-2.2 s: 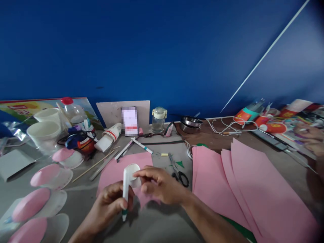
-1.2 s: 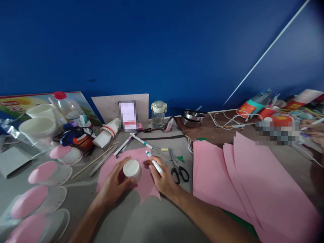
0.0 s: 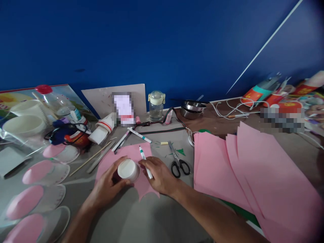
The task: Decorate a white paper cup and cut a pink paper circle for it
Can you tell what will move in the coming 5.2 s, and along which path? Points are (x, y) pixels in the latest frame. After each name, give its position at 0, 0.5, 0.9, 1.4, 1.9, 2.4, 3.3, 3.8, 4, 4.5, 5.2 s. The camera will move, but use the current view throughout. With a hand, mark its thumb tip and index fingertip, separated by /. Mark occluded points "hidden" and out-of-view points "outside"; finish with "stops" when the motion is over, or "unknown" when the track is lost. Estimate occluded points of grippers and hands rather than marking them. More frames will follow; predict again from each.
white marker with green band: (146, 163) (146, 163) (147, 163) (155, 159) (150, 162) stops
left hand: (128, 177)/(126, 158) (128, 178)/(127, 159) (129, 178)/(127, 159) (128, 178)/(127, 159) (124, 178)/(125, 157) stops
right hand: (146, 171)/(137, 165) (147, 171)/(138, 165) (147, 170)/(138, 163) (153, 162)/(147, 153) (148, 165)/(142, 157) (146, 167)/(141, 159) (147, 167)/(141, 157) (147, 169)/(140, 160) (147, 167)/(141, 159) stops

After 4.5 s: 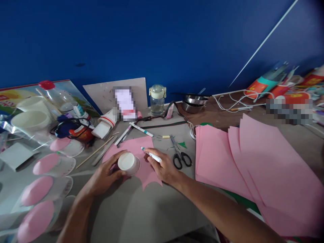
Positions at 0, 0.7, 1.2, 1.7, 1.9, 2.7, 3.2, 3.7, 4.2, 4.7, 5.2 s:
right hand: (149, 157)/(143, 151) (149, 157)/(143, 151) (149, 158)/(143, 151) (148, 157)/(143, 151) (148, 158)/(143, 151) (148, 158)/(143, 151) (153, 154)/(146, 149) (149, 154)/(145, 151) (146, 155)/(142, 153) (145, 156)/(141, 155) (147, 160)/(143, 160)

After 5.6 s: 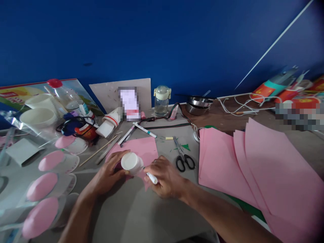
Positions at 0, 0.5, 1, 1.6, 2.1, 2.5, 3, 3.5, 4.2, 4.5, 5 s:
white marker with green band: (150, 176) (139, 200) (139, 195) (146, 190) (159, 158) (161, 147) (143, 128) (123, 135) (120, 143) (117, 146) (117, 147)
left hand: (128, 168)/(129, 152) (129, 169)/(129, 152) (129, 169)/(130, 152) (128, 169)/(131, 152) (127, 169)/(131, 152) (127, 170)/(130, 151) (127, 170)/(131, 152) (128, 170)/(131, 153) (133, 173)/(132, 153) stops
right hand: (145, 177)/(145, 176) (137, 207)/(135, 198) (137, 201)/(132, 193) (143, 190)/(141, 189) (157, 159)/(152, 157) (159, 149)/(156, 148) (139, 128)/(142, 130) (120, 132)/(123, 133) (116, 146)/(119, 146) (114, 149)/(118, 150) (116, 151)/(119, 152)

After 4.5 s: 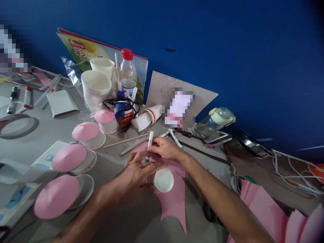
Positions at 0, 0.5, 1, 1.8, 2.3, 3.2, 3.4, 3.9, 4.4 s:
white paper cup: (163, 180) (163, 180) (163, 180) (163, 179) (163, 178) (162, 178) (163, 178) (156, 161) (172, 175)
white marker with green band: (149, 146) (148, 147) (155, 147) (191, 212) (150, 223) (147, 222) outside (216, 196) (195, 172)
left hand: (158, 188)/(165, 165) (157, 189)/(166, 166) (158, 189)/(164, 166) (156, 184)/(164, 165) (157, 183)/(164, 163) (157, 182)/(163, 162) (157, 182)/(163, 161) (152, 166)/(151, 143) (165, 181)/(162, 155)
right hand: (146, 149)/(147, 150) (146, 151)/(148, 153) (152, 148)/(150, 149) (186, 214)/(179, 207) (151, 232)/(146, 219) (147, 232)/(146, 225) outside (202, 206)/(207, 184) (173, 186)/(191, 159)

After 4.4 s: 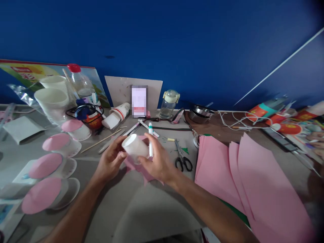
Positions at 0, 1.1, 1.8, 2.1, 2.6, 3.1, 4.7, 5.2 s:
white paper cup: (135, 147) (161, 129) (168, 127) stops
white marker with green band: (151, 140) (174, 129) (158, 139) (151, 144) (151, 147) (159, 139) (155, 135) (157, 133)
pink paper with scalloped edge: (138, 161) (138, 154) (136, 149) (136, 149) (136, 148) (135, 141) hidden hidden
left hand: (127, 151)/(127, 138) (129, 157)/(132, 153) (129, 156)/(132, 152) (129, 156)/(132, 152) (128, 156)/(131, 152) (129, 159)/(135, 163) unknown
right hand: (139, 155)/(145, 132) (163, 135)/(171, 123) (152, 150)/(151, 136) (147, 160)/(144, 145) (149, 167)/(144, 146) (152, 148)/(150, 140) (148, 153)/(150, 139) (150, 148)/(152, 137)

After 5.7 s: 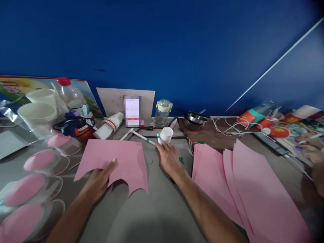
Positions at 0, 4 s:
white marker with green band: (159, 140) (164, 152)
left hand: (120, 160)/(120, 162) (119, 164)/(117, 171)

